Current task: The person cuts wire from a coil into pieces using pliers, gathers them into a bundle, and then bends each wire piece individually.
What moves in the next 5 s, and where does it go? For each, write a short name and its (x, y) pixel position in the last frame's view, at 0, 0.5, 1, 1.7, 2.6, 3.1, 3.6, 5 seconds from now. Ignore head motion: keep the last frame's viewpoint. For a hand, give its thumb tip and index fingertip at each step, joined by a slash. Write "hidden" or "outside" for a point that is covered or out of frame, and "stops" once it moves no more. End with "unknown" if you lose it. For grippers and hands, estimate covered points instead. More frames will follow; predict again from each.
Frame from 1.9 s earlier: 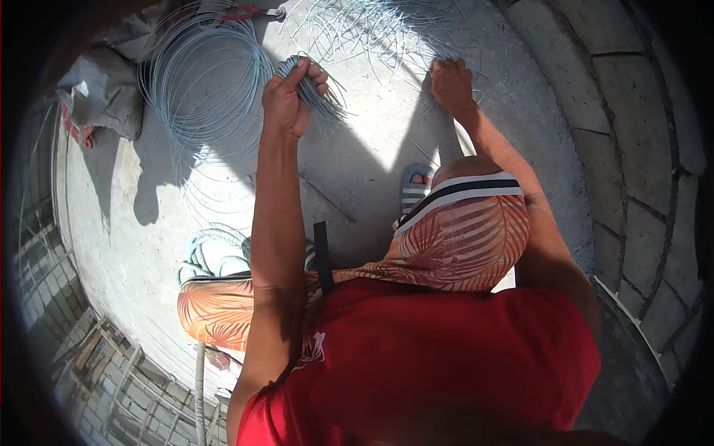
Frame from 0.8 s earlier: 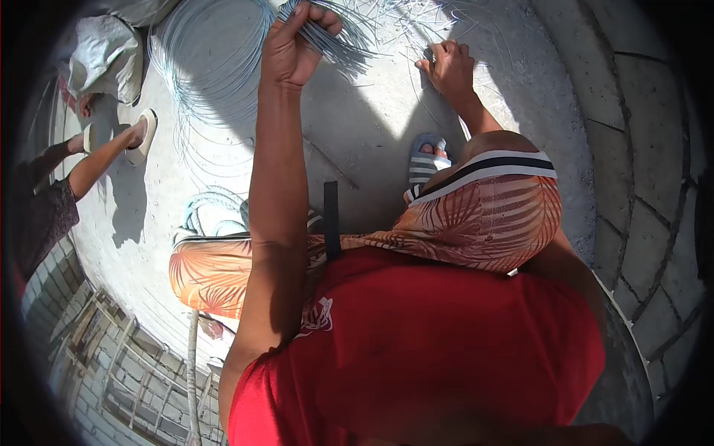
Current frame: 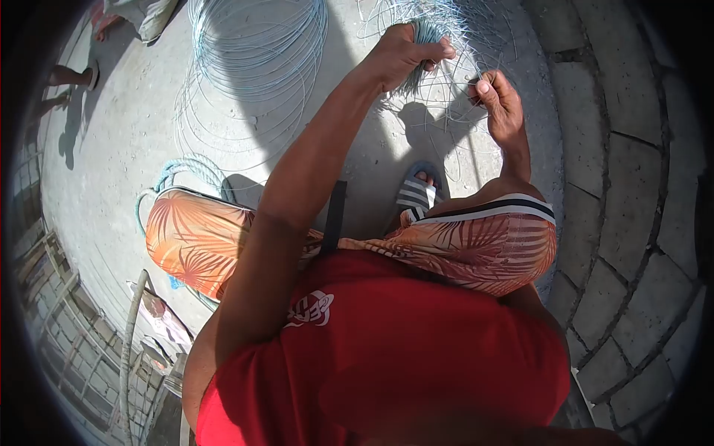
thick bundle of bent wire pieces: (422, 50) (360, 40) (437, 78) (430, 84) (375, 45) (392, 33) (431, 62) (373, 80)
thin bent wire piece: (469, 89) (475, 105) (457, 88) hidden hidden hidden hidden hidden
thin bent wire piece: hidden hidden hidden hidden hidden (454, 99) (449, 79) hidden
left hand: (454, 56)/(449, 51) (359, 3)/(365, 10) (455, 90)/(440, 80) (446, 102)/(438, 96) (391, 28)/(397, 27) (402, 6)/(405, 19) (449, 81)/(440, 76) (371, 44)/(369, 46)
right hand: (483, 81)/(478, 92) (513, 75)/(504, 74) (477, 61)/(465, 59) (449, 81)/(448, 62) (480, 90)/(487, 94) (470, 78)/(478, 87) (463, 63)/(460, 66) (443, 113)/(459, 112)

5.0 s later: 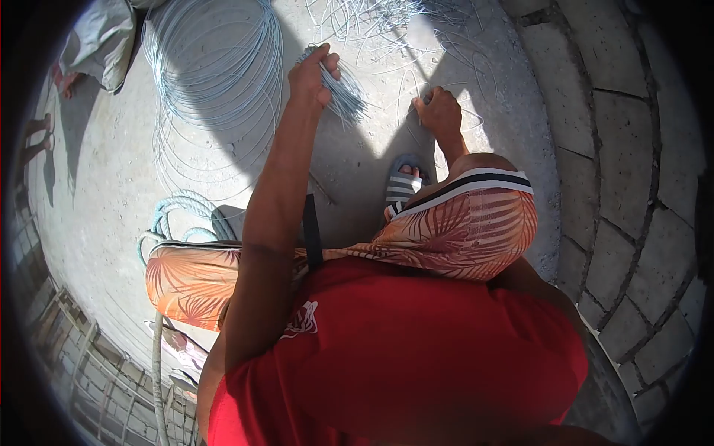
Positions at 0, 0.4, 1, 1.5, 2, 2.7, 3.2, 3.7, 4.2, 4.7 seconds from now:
thick bundle of bent wire pieces: (336, 85) (313, 55) (362, 50) (347, 54) (367, 71) (372, 91) (377, 64) (365, 69) (354, 70) (417, 88)
left hand: (326, 49)/(324, 51) (295, 28)/(311, 18) (400, 59)/(387, 43) (359, 40)/(362, 50) (387, 61)/(391, 58) (382, 69)/(383, 71) (406, 75)/(387, 68) (388, 69)/(380, 78) (340, 27)/(345, 28) (437, 114)/(432, 99)
right hand: (415, 101)/(432, 98) (426, 103)/(432, 103) (417, 62)/(421, 61) (417, 91)/(414, 77) (437, 97)/(428, 88) (470, 120)/(467, 110) (417, 56)/(416, 49) (431, 60)/(424, 59) (425, 154)/(435, 144) (444, 79)/(445, 73)

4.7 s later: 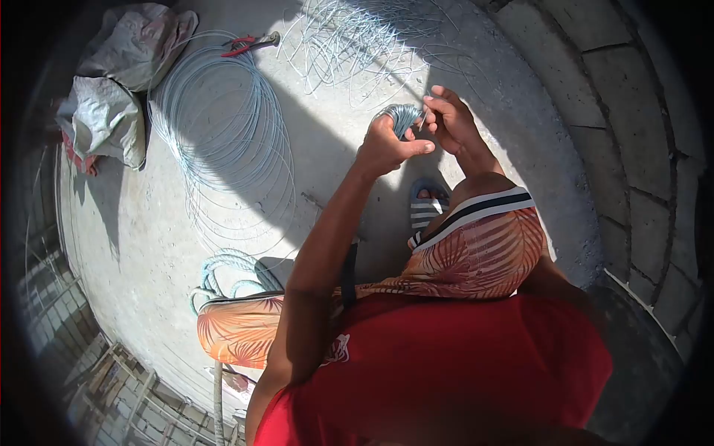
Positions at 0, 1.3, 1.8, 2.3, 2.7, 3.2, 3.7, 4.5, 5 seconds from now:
thick bundle of bent wire pieces: (403, 118) (369, 109) (339, 109) (290, 142) (331, 127) (287, 137) (363, 129) (285, 128) (297, 115)
thin bent wire piece: hidden hidden hidden hidden hidden hidden hidden (417, 52) (432, 37)
left hand: (428, 139)/(421, 124) (385, 97)/(383, 103) (354, 103)/(352, 105) (290, 116)/(292, 117) (329, 113)/(330, 119) (264, 111)/(268, 113) (371, 124)/(368, 124) (262, 114)/(270, 114) (283, 88)/(289, 94)
right hand: (429, 98)/(431, 91) (416, 111)/(417, 116) (360, 104)/(368, 103) (367, 138)/(375, 135) (425, 93)/(424, 81) (430, 101)/(431, 100) (388, 77)/(380, 75) (423, 59)/(425, 49) (454, 56)/(451, 52)

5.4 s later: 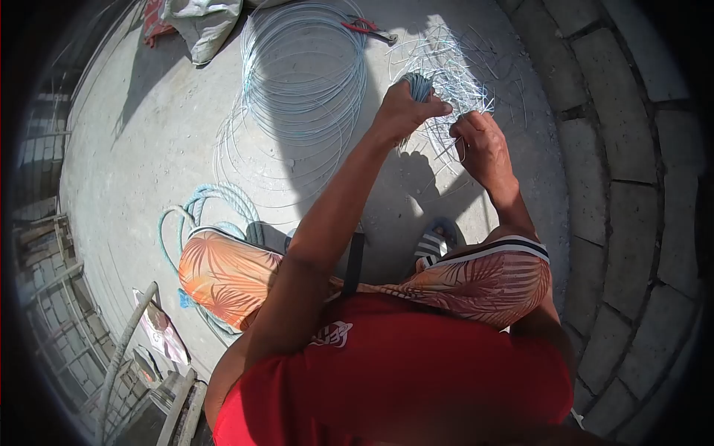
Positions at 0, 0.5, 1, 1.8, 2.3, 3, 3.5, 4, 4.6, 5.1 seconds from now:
thick bundle of bent wire pieces: (416, 95) (371, 110) (445, 121) (402, 129) (403, 126) (431, 141) (433, 137) (453, 141) (455, 140) (449, 137)
thin bent wire piece: (459, 145) (482, 143) (461, 128) hidden hidden hidden hidden hidden hidden hidden
left hand: (440, 104)/(430, 100) (372, 78)/(371, 84) (458, 144)/(446, 133) (408, 113)/(411, 116) (410, 122)/(410, 119) (450, 130)/(447, 128) (455, 135)/(449, 133) (471, 149)/(464, 145) (470, 149)/(467, 147) (456, 158)/(449, 152)
right hand: (461, 133)/(457, 132) (483, 141)/(483, 135) (463, 122)/(462, 113) (464, 154)/(466, 151) (452, 110)/(462, 96) (515, 97)/(522, 120) (507, 102)/(515, 126) (512, 120)/(517, 133) (501, 114)/(506, 124) (464, 121)/(452, 117)

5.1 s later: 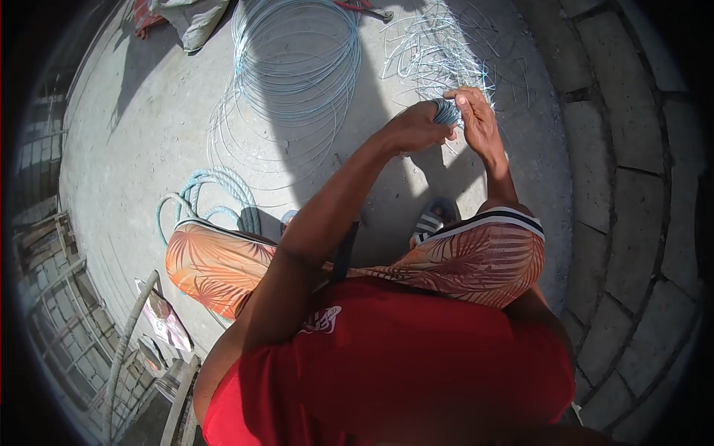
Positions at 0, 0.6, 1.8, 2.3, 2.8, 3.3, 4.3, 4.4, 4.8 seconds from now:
thick bundle of bent wire pieces: (445, 114) (432, 103) (467, 82) (406, 101) (353, 81) (359, 95) (376, 92) stops
small bunch of bent wires: hidden hidden hidden hidden hidden hidden (500, 121) (488, 130) (465, 141)
left hand: (453, 135)/(445, 130) (445, 113)/(442, 108) (453, 56)/(469, 49) (383, 45)/(410, 55) (339, 36)/(360, 41) (372, 59)/(383, 57) (383, 51)/(394, 48) (380, 54)/(390, 50) (386, 52)/(395, 49)
right hand: (460, 97)/(449, 93) (440, 95)/(439, 90) (511, 56)/(490, 48) (461, 88)/(461, 84) (448, 100)/(441, 96) (436, 99)/(432, 93) (516, 100)/(515, 92) (496, 117)/(495, 108) (464, 138)/(460, 125)

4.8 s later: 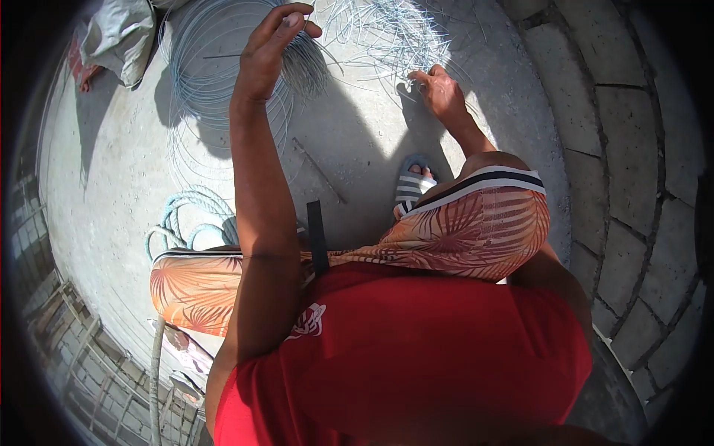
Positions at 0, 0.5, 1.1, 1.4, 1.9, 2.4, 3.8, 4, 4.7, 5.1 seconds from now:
thick bundle of bent wire pieces: (302, 61) (297, 59) (296, 68) (295, 57) (306, 53) (326, 53) (295, 56) (293, 59) (279, 63) (289, 67)
small bunch of bent wires: (424, 89) (466, 76) (392, 89) (477, 55) (523, 72) (507, 75) (461, 70) (489, 60) (393, 82) (401, 87)
left hand: (298, 18)/(311, 12) (290, 14)/(305, 10) (283, 22)/(303, 17) (276, 15)/(297, 11) (285, 13)/(307, 11) (302, 9)/(322, 10) (273, 14)/(300, 11) (268, 16)/(294, 10) (253, 19)/(279, 14) (273, 24)/(298, 17)
right hand: (422, 86)/(413, 74) (468, 52)/(468, 48) (391, 75)/(391, 70) (497, 59)/(497, 50) (554, 65)/(569, 67) (521, 60)/(523, 54) (477, 54)/(481, 52) (503, 49)/(502, 47) (398, 75)/(390, 61) (406, 85)/(400, 78)

